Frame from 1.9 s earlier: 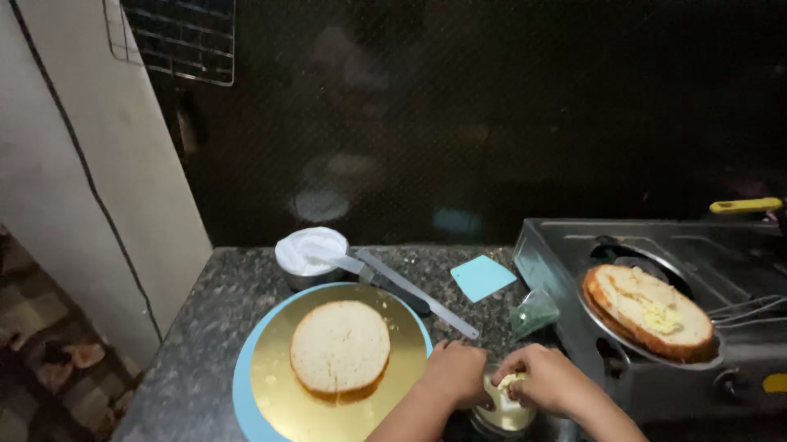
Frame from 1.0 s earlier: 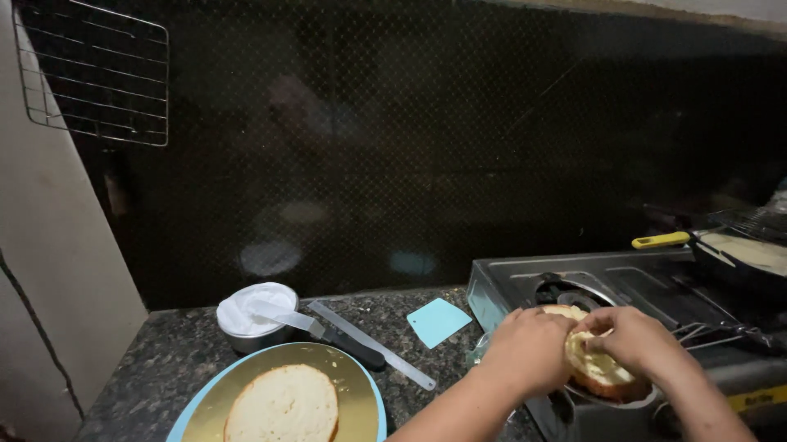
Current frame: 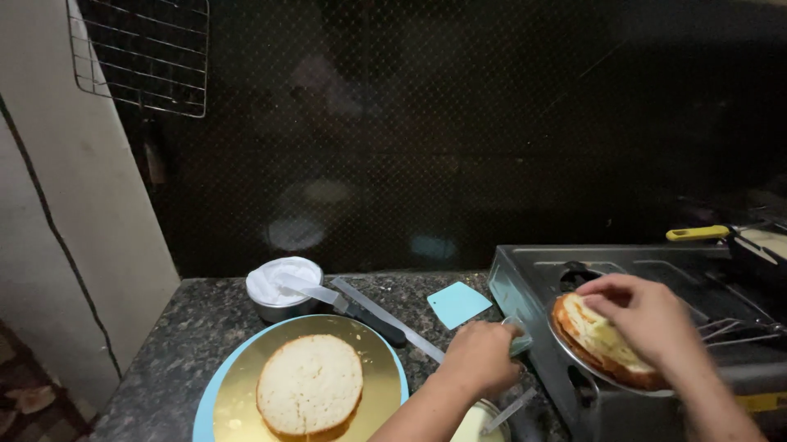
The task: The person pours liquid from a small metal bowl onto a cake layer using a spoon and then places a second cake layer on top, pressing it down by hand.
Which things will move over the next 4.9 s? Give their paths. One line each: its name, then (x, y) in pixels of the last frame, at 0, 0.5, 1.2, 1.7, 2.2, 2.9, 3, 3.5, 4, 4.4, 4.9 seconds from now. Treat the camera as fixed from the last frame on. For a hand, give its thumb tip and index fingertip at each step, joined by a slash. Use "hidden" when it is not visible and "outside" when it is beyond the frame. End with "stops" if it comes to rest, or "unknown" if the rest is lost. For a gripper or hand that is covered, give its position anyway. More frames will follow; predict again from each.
small metal bowl: (480, 425) (494, 437) (460, 377) (373, 376) (301, 367) (258, 360) (254, 360) (245, 355) stops
metal spoon: (509, 411) (493, 422) (472, 358) (411, 349) (369, 350) (332, 351) (313, 346) (318, 349) (319, 336) (306, 335) (319, 345)
left hand: (512, 373)/(519, 337) outside/(471, 377) (473, 422)/(442, 329) (399, 415)/(368, 331) (325, 407)/(301, 320) (286, 401)/(268, 310) (282, 402)/(264, 309) (275, 398)/(257, 303) stops
right hand: (586, 306)/(582, 301) (498, 410)/(499, 400) (480, 332)/(501, 322) (422, 331)/(416, 341) (383, 335)/(377, 345) (349, 335)/(343, 345) (334, 335)/(326, 341) (340, 337)/(331, 345) (346, 324)/(342, 336) (347, 321)/(336, 326) (351, 327)/(342, 336)

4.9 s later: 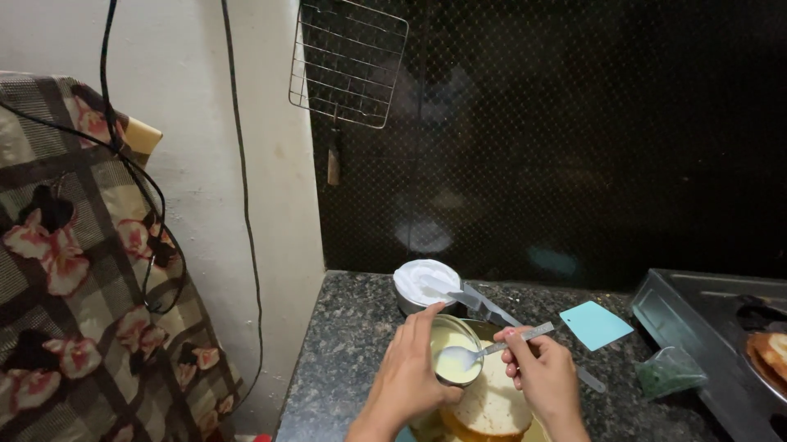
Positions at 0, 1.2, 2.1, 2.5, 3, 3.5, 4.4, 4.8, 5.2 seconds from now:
small metal bowl: (450, 351) (411, 348) (405, 339) (427, 334) (421, 338) (414, 333) (410, 335) (438, 331) (438, 335)
metal spoon: (492, 349) (512, 352) (488, 330) (468, 320) (499, 323) (514, 339) (511, 324) (475, 320) (509, 321)
left hand: (455, 392)/(437, 302) (422, 391)/(393, 306) (414, 380)/(388, 299) (437, 375)/(410, 292) (431, 383)/(406, 297) (423, 371)/(398, 294) (419, 374)/(393, 298) (445, 370)/(424, 290) (445, 376)/(422, 293)
right hand: (510, 334)/(497, 341) (532, 339)/(518, 345) (501, 322)/(494, 328) (488, 304)/(476, 311) (522, 307)/(508, 315) (529, 324)/(517, 332) (524, 311)/(517, 319) (492, 301)/(482, 311) (533, 304)/(519, 312)

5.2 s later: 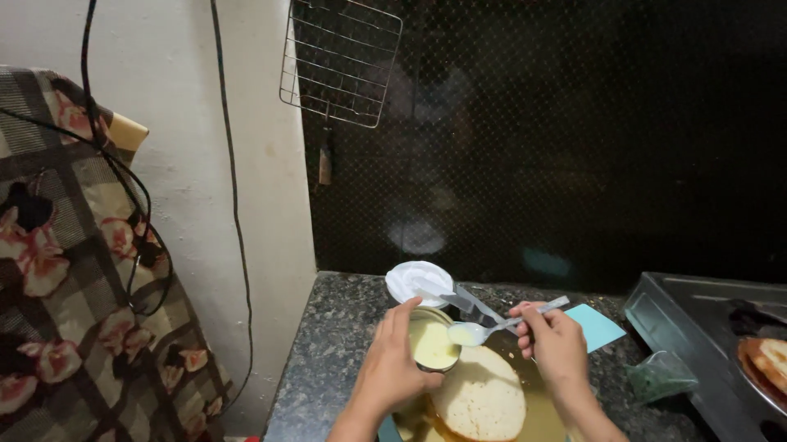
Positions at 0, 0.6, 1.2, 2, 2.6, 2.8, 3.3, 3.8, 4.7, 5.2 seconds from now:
metal spoon: (503, 325) (523, 348) (507, 335) (480, 338) (540, 362) (538, 359) (540, 349) (528, 322) (527, 341) (558, 362)
left hand: (438, 382)/(415, 297) (426, 380)/(399, 298) (424, 381)/(398, 301) (451, 385)/(430, 301) (439, 389)/(415, 303) (438, 388)/(415, 303) (438, 388)/(414, 301) (446, 390)/(423, 302) (427, 391)/(400, 307) (432, 390)/(405, 305)
right hand: (528, 308)/(513, 316) (540, 333)/(528, 339) (524, 324)/(513, 330) (499, 317)/(486, 327) (560, 345)/(547, 351) (558, 346)/(545, 351) (559, 339)/(547, 345) (554, 312)/(537, 314) (547, 328)/(534, 336) (578, 345)/(566, 355)

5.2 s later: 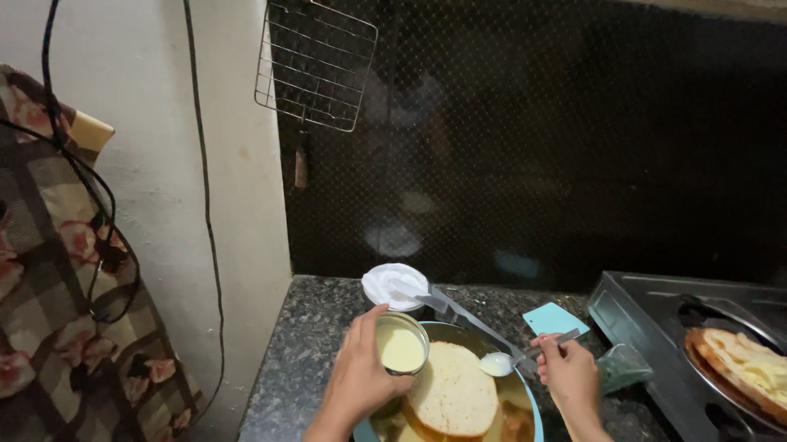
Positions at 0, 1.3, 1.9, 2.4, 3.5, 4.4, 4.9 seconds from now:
small metal bowl: (400, 345) (431, 356) (408, 347) (412, 348) (435, 358) (411, 352) (417, 355)
metal spoon: (528, 355) (469, 338) (525, 366) (536, 374) (473, 348) (512, 359) (484, 332)
left hand: (407, 384)/(381, 303) (436, 396)/(415, 309) (415, 387)/(390, 301) (418, 388)/(394, 302) (439, 403)/(421, 317) (419, 392)/(395, 306) (427, 396)/(402, 309)
right hand: (545, 338)/(534, 348) (490, 320)/(477, 328) (546, 353)/(534, 360) (556, 358)/(545, 365) (491, 329)/(478, 336) (533, 344)/(521, 348) (507, 319)/(492, 323)

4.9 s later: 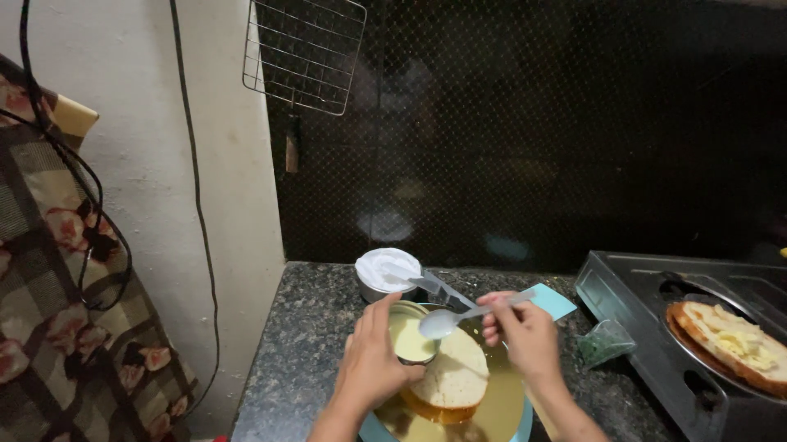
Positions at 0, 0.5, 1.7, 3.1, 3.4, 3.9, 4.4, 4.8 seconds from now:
metal spoon: (473, 312) (479, 324) (508, 356) (467, 329) (491, 323) (522, 353) (526, 359) (523, 342)
right hand: (496, 298)/(481, 303) (502, 306)/(489, 313) (525, 335)/(514, 343) (485, 310)/(472, 319) (516, 306)/(502, 314) (541, 335)/(530, 342) (543, 341)/(531, 346) (542, 326)/(530, 335)

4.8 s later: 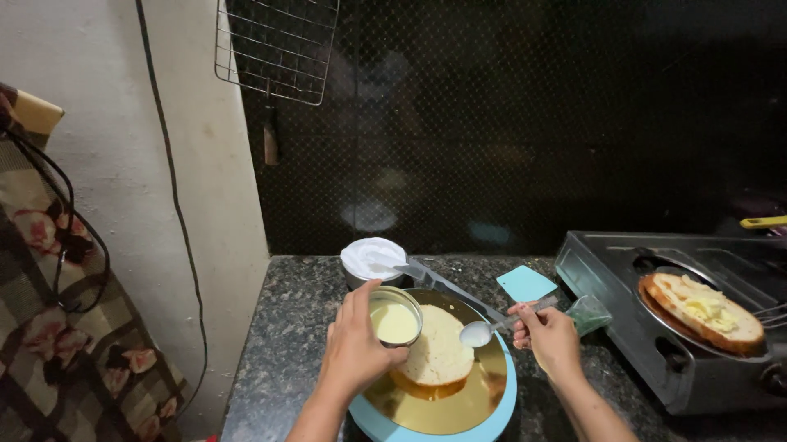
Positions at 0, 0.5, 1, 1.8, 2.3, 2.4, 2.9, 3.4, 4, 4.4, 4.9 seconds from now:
small metal bowl: (393, 319) (393, 319) (392, 319) (370, 321) (363, 322) (370, 322) (390, 322) (392, 319) (389, 319) (362, 321) (350, 317)
metal spoon: (505, 322) (506, 327) (501, 309) (457, 306) (453, 298) (436, 297) (410, 313) (422, 322) (432, 313) (452, 307) (451, 321)
left hand: (401, 355)/(373, 276) (401, 355)/(373, 276) (400, 356)/(373, 276) (381, 354)/(349, 284) (375, 356)/(341, 281) (383, 360)/(349, 285) (401, 359)/(368, 287) (402, 354)/(368, 282) (399, 358)/(369, 283) (375, 358)/(340, 287) (366, 348)/(326, 280)
right hand: (522, 306)/(512, 315) (523, 310)/(511, 317) (522, 294)/(509, 299) (478, 289)/(466, 296) (472, 287)/(460, 291) (455, 286)/(440, 290) (418, 304)/(409, 310) (429, 306)/(421, 314) (447, 298)/(436, 308) (474, 294)/(462, 300) (467, 307)/(458, 315)

